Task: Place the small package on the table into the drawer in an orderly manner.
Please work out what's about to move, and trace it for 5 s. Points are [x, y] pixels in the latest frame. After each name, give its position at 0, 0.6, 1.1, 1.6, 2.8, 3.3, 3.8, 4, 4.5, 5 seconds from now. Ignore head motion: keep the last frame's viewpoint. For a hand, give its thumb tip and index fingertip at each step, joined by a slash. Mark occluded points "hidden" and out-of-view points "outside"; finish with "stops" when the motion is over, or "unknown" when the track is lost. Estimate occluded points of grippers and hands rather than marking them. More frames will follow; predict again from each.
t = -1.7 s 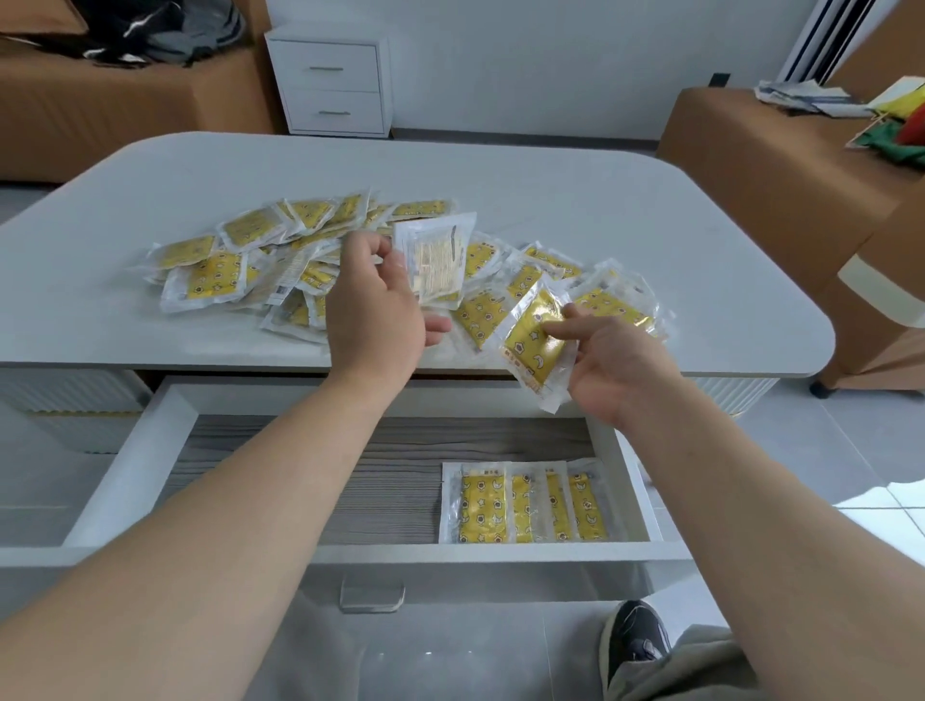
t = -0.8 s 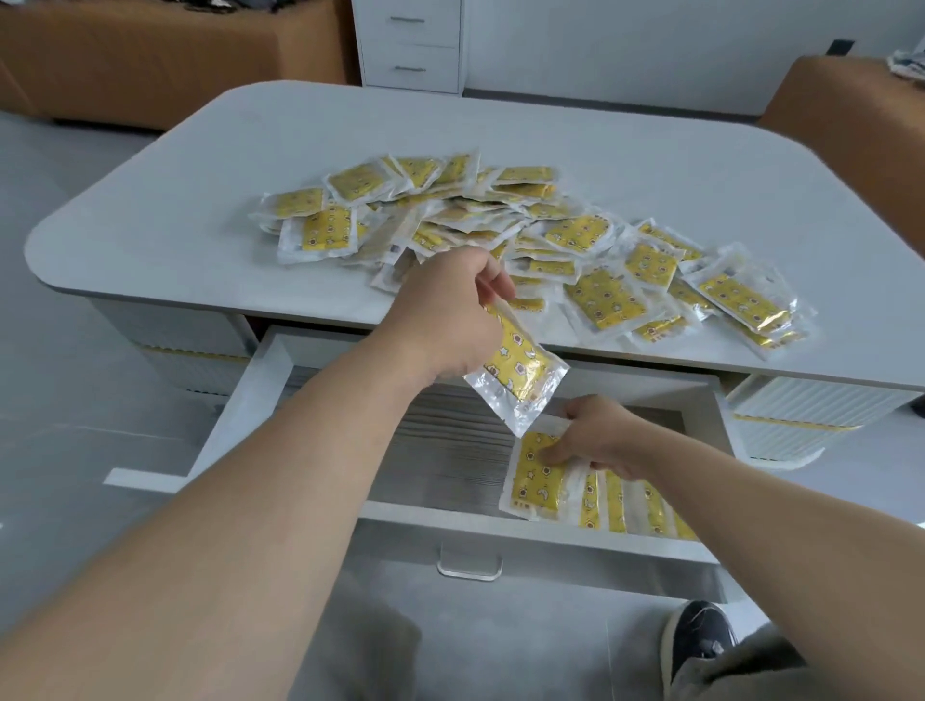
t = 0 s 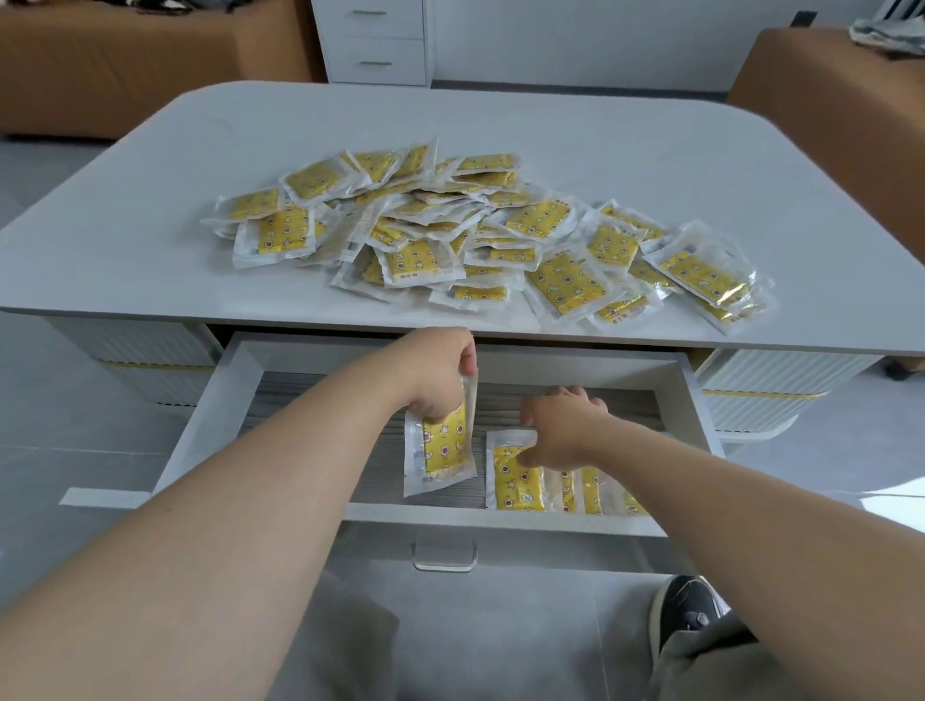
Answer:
yellow packet in clear wrapper: [516, 477] [535, 478] stops
yellow packet in clear wrapper: [442, 438] [501, 465] [509, 455] [502, 473] [531, 472] stops
yellow packet in clear wrapper: [704, 276] [704, 276] [704, 276] [704, 276] [706, 269] [737, 263] [819, 199] [726, 215] [555, 319] [474, 456]
yellow packet in clear wrapper: hidden hidden hidden hidden hidden [693, 247] [732, 220] [656, 232] [501, 310] [378, 413]
left hand: [432, 404]/[473, 375] [483, 438]/[505, 410] [469, 461]/[474, 454] [482, 487]/[466, 474] [614, 305]/[605, 302] [605, 309]/[600, 303] [628, 292]/[612, 303] [619, 233]/[609, 278] [509, 292]/[469, 305] [394, 400]/[368, 396]
right hand: [516, 456]/[525, 418] [586, 452]/[588, 428] [585, 445]/[592, 422] [576, 443]/[581, 411] [712, 285]/[756, 288] [726, 289]/[739, 280] [775, 231]/[814, 221] [687, 249]/[707, 237] [537, 330]/[547, 318] [494, 452]/[499, 441]

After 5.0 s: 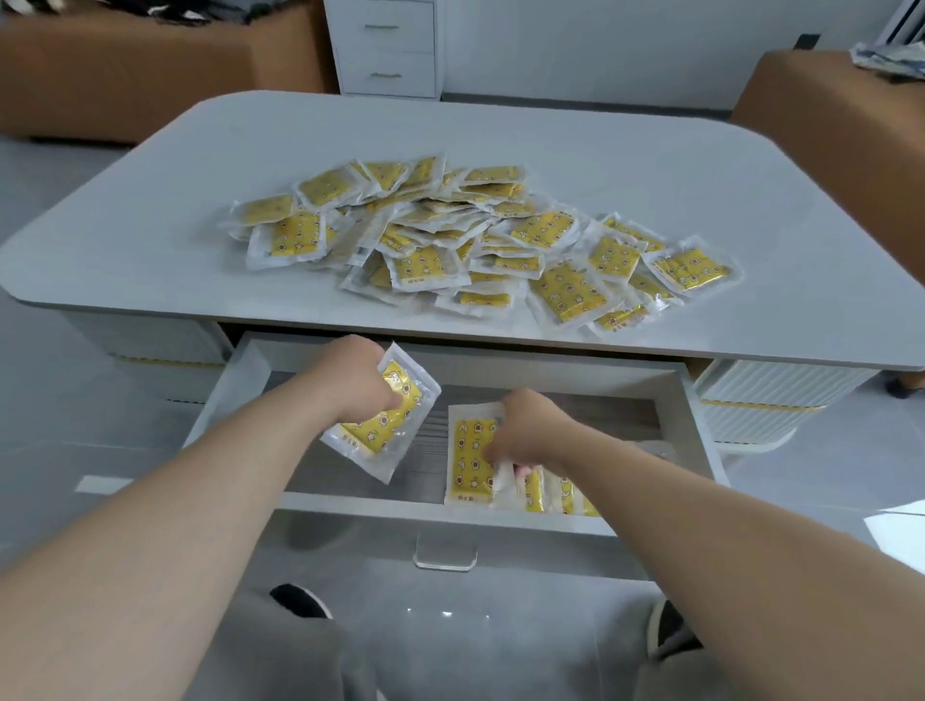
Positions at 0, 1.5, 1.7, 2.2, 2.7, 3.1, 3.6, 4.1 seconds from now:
yellow packet in clear wrapper: [474, 457] [491, 474] stops
yellow packet in clear wrapper: [383, 411] [427, 482] stops
left hand: [397, 401]/[372, 396] [486, 420]/[476, 402] [567, 400]/[527, 379] [566, 380]/[534, 376] [566, 378]/[534, 373] [574, 377]/[554, 363] [606, 371]/[612, 324] [624, 336]/[590, 288]
right hand: [493, 455]/[499, 444] [635, 340]/[623, 343] [697, 313]/[695, 336] [669, 294]/[669, 309] [621, 303]/[650, 316] [653, 304]/[659, 268] [638, 308]/[654, 292] [638, 338]/[659, 329]

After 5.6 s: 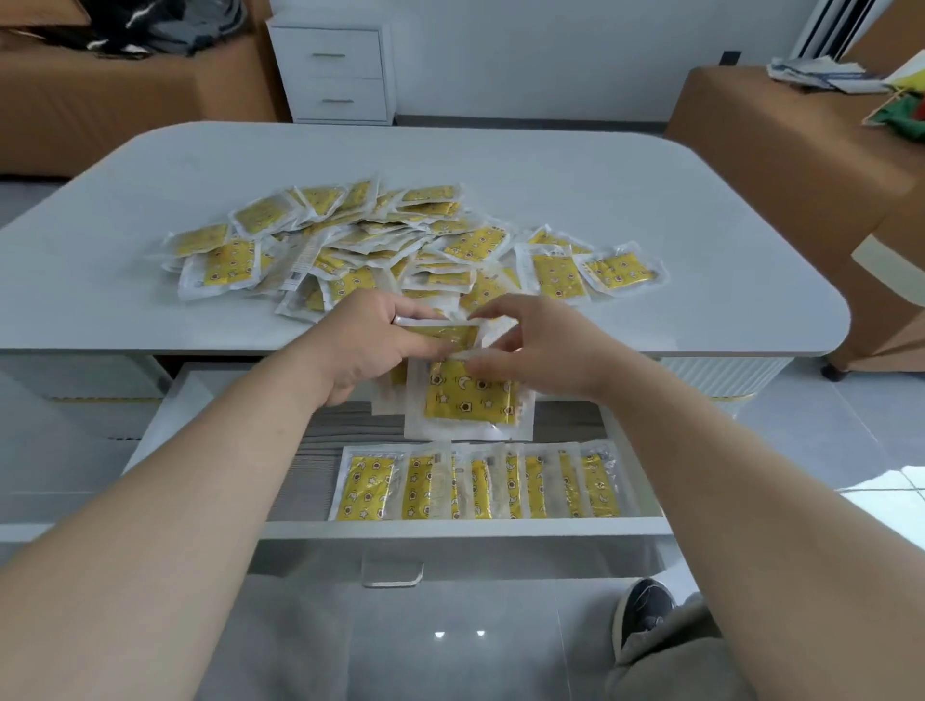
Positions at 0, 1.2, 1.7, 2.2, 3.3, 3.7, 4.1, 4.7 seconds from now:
yellow packet in clear wrapper: [470, 393] [312, 476] [320, 488] stops
yellow packet in clear wrapper: [412, 361] [234, 488] [234, 492] [218, 495] [198, 502] stops
yellow packet in clear wrapper: [558, 275] [558, 275] [558, 275] [558, 275] [558, 275] [558, 275] [548, 283] [548, 317]
yellow packet in clear wrapper: [620, 270] [620, 270] [620, 270] [620, 270] [620, 270] [620, 268] [618, 292] [600, 310]
left hand: [457, 346]/[456, 322] [180, 487]/[196, 479] [192, 492]/[223, 480] [184, 480]/[207, 482] [418, 328]/[431, 325] [479, 321]/[488, 317] [499, 327]/[507, 323] [512, 337]/[515, 343]
right hand: [468, 363]/[467, 318] [319, 466]/[308, 436] [321, 474]/[323, 448] [315, 465]/[335, 424] [517, 299]/[543, 284] [558, 290]/[580, 265] [580, 328]/[563, 288] [586, 375]/[570, 326]

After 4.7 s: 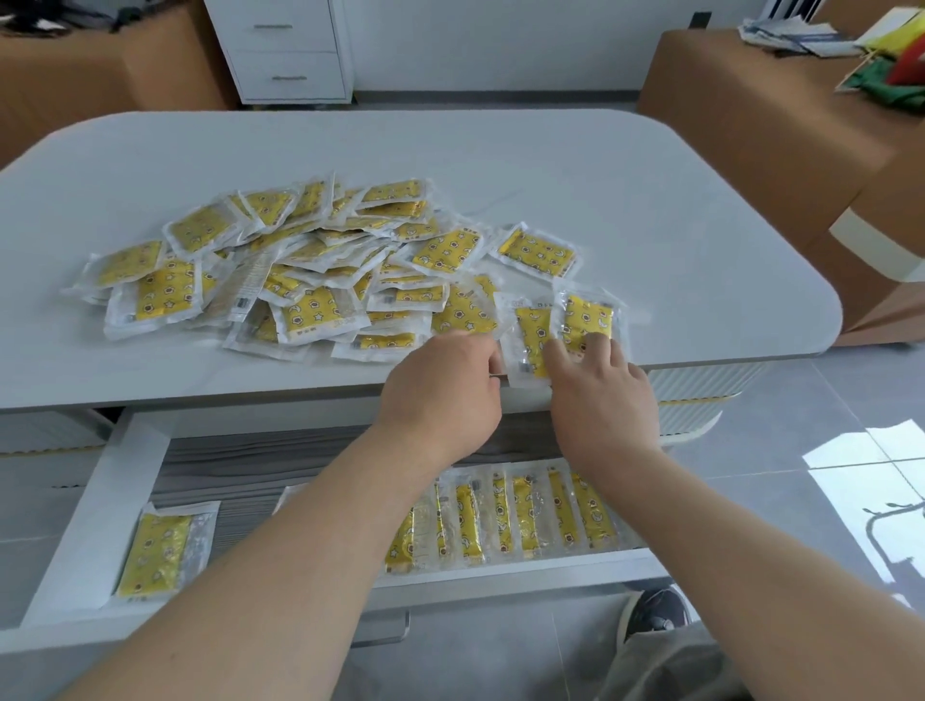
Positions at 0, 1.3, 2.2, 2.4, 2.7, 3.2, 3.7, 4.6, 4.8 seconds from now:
yellow packet in clear wrapper: [532, 340] [198, 467] [181, 524] [202, 528] [223, 523] [243, 526] [221, 548] [207, 555] [207, 555]
yellow packet in clear wrapper: [587, 322] [244, 466] [236, 559] [224, 562] [220, 577] stops
left hand: [493, 368]/[497, 373] [245, 442]/[201, 417] [180, 519]/[164, 490] [189, 530]/[177, 502] [207, 494]/[202, 487] [176, 531]/[200, 494] [164, 534]/[179, 507] [127, 531]/[187, 492] [140, 517]/[190, 489]
right hand: [575, 399]/[556, 345] [331, 477]/[345, 482] [299, 539]/[303, 559] [295, 526]/[297, 542] [255, 516]/[257, 518] [280, 514]/[276, 519] [257, 532]/[260, 530] [268, 533]/[254, 532] [274, 519]/[239, 498]

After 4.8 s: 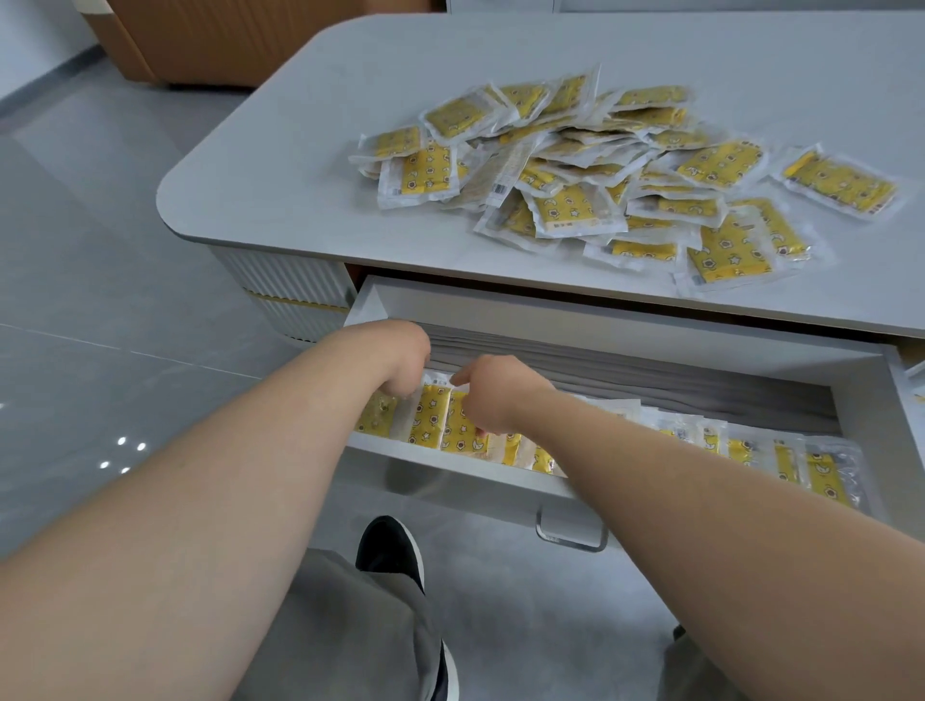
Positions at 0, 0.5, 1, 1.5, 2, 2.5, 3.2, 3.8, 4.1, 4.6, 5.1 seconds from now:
yellow packet in clear wrapper: [728, 247] [728, 247] [728, 247] [742, 244] [835, 188] [770, 179] [635, 245] [512, 372] [490, 385] [446, 392] [425, 415]
yellow packet in clear wrapper: [779, 228] [779, 228] [779, 228] [790, 208] [905, 141] [729, 136] [542, 237] [404, 377] [384, 397] [380, 402] [375, 400]
left hand: [388, 367]/[417, 359] [542, 274]/[559, 267] [636, 250]/[646, 244] [664, 246]/[670, 234] [651, 244]/[656, 240] [724, 144]/[731, 185] [595, 211]/[562, 200] [407, 372]/[390, 349] [371, 390]/[373, 375] [340, 387]/[358, 375] [382, 374]/[379, 353]
right hand: [487, 404]/[451, 379] [630, 272]/[610, 280] [769, 222]/[835, 219] [762, 229]/[818, 235] [850, 189]/[885, 178] [773, 190]/[778, 177] [615, 254]/[637, 254] [504, 378]/[506, 357] [493, 386]/[502, 381] [452, 400]/[461, 392] [437, 433]/[464, 425]

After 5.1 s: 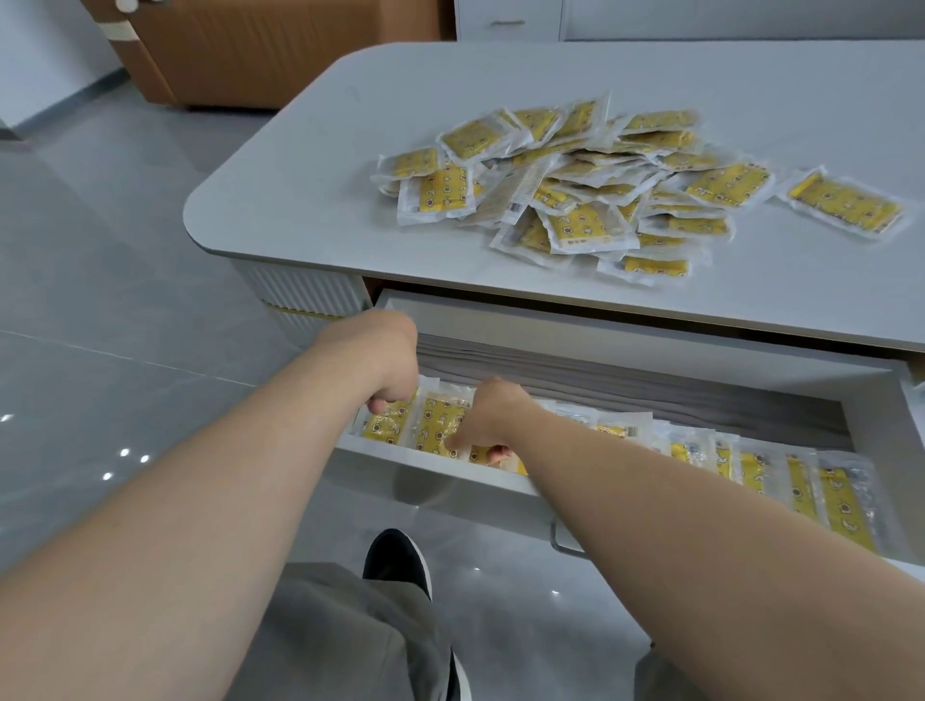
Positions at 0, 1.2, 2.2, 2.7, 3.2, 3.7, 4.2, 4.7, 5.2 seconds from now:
yellow packet in clear wrapper: [844, 202] [844, 202] [800, 249] [816, 205] [823, 180] [694, 213] [583, 299] [556, 381] [535, 417]
yellow packet in clear wrapper: [580, 224] [580, 224] [596, 223] [652, 186] [662, 174] [579, 243] [487, 328] [464, 412] [471, 428]
left hand: [400, 384]/[396, 364] [724, 254]/[733, 249] [572, 248]/[569, 231] [611, 161]/[610, 174] [617, 100]/[636, 158] [575, 248]/[549, 195] [500, 312]/[495, 299] [469, 403]/[450, 389] [479, 424]/[451, 371]
right hand: [452, 443]/[479, 436] [808, 232]/[853, 217] [824, 281]/[843, 250] [835, 204]/[884, 198] [786, 198]/[788, 192] [700, 235]/[698, 212] [601, 306]/[581, 302] [561, 391]/[563, 370] [547, 428]/[558, 412]

